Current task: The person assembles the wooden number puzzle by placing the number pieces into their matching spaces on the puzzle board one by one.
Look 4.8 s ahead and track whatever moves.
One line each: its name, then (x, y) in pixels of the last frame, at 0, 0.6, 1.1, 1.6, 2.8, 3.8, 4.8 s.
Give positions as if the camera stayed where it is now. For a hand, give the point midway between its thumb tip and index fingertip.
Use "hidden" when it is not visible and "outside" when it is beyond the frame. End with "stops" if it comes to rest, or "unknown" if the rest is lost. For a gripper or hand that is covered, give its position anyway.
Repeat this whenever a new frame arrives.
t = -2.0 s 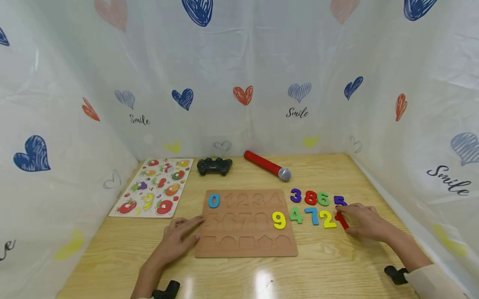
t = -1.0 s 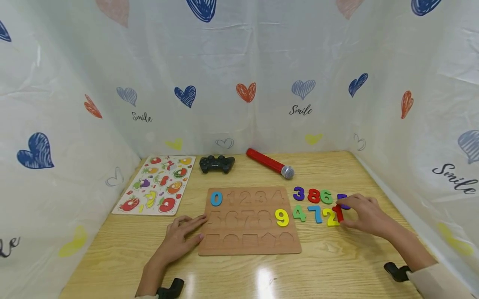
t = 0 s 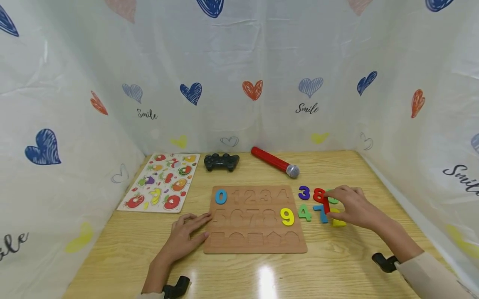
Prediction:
red wooden number 1: (326, 204) (315, 201) (306, 200) (298, 199) (279, 194) (265, 191) (251, 191)
right hand: (326, 209) (315, 205) (306, 204) (298, 203) (278, 199) (264, 195) (250, 195)

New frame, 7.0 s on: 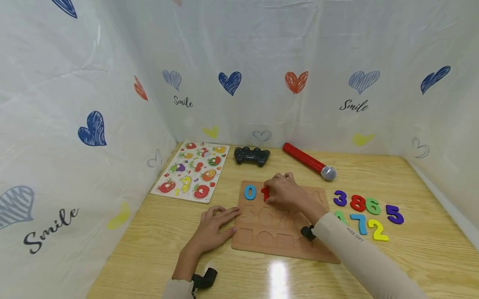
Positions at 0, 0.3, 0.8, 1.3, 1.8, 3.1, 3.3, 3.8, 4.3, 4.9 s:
right hand: (262, 197) (265, 194) (283, 198) (300, 201) (320, 208) (359, 221) (364, 222) (371, 226) (374, 230) (375, 232)

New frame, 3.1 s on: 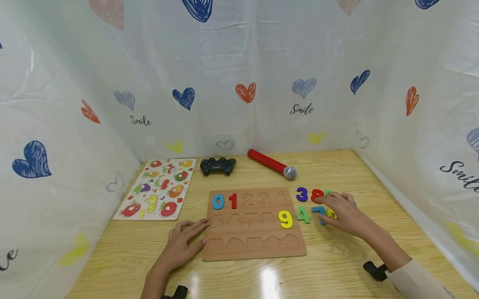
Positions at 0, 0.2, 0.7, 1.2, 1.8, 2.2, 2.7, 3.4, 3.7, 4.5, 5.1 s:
yellow wooden number 2: (332, 214) (332, 214) (332, 214) (336, 217) (336, 218) (332, 212) (324, 206) (307, 198) (300, 196) (285, 194) (278, 193)
right hand: (317, 212) (321, 212) (328, 215) (332, 219) (332, 220) (329, 214) (321, 209) (304, 201) (297, 199) (282, 197) (275, 197)

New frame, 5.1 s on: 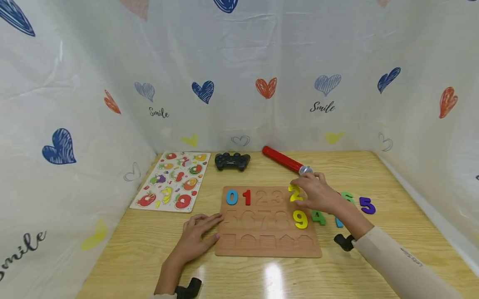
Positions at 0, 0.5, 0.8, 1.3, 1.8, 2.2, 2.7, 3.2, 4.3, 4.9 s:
yellow wooden number 2: (295, 193) (290, 192) (285, 193) (278, 192) (270, 193) (265, 194) (262, 196) stops
right hand: (291, 197) (286, 195) (282, 196) (274, 196) (264, 196) (259, 197) (257, 199) (256, 200) (284, 200) (304, 201)

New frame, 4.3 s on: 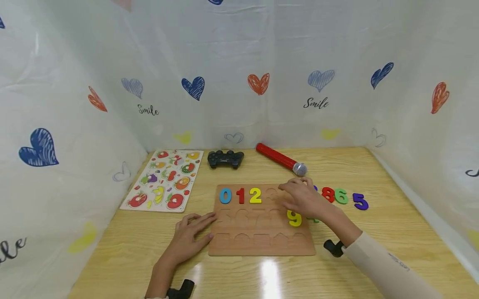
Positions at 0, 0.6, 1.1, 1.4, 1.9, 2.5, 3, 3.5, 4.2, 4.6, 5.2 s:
purple wooden number 3: (315, 189) (315, 189) (315, 189) (315, 189) (312, 191) (312, 190) (312, 190) (309, 190) (301, 190) (297, 190) (291, 191)
right hand: (279, 199) (298, 200) (306, 198) (308, 197) (311, 195) (309, 192) (310, 192) (308, 192) (300, 192) (296, 193) (289, 193)

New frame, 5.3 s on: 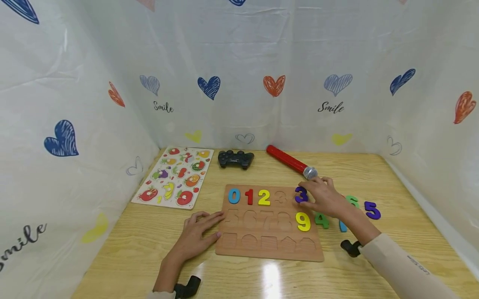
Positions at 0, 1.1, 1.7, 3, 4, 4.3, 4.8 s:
purple wooden number 3: (301, 194) (292, 195) (288, 195) (282, 196) stops
right hand: (299, 197) (288, 198) (284, 198) (279, 198) (278, 198) (281, 198) (299, 201)

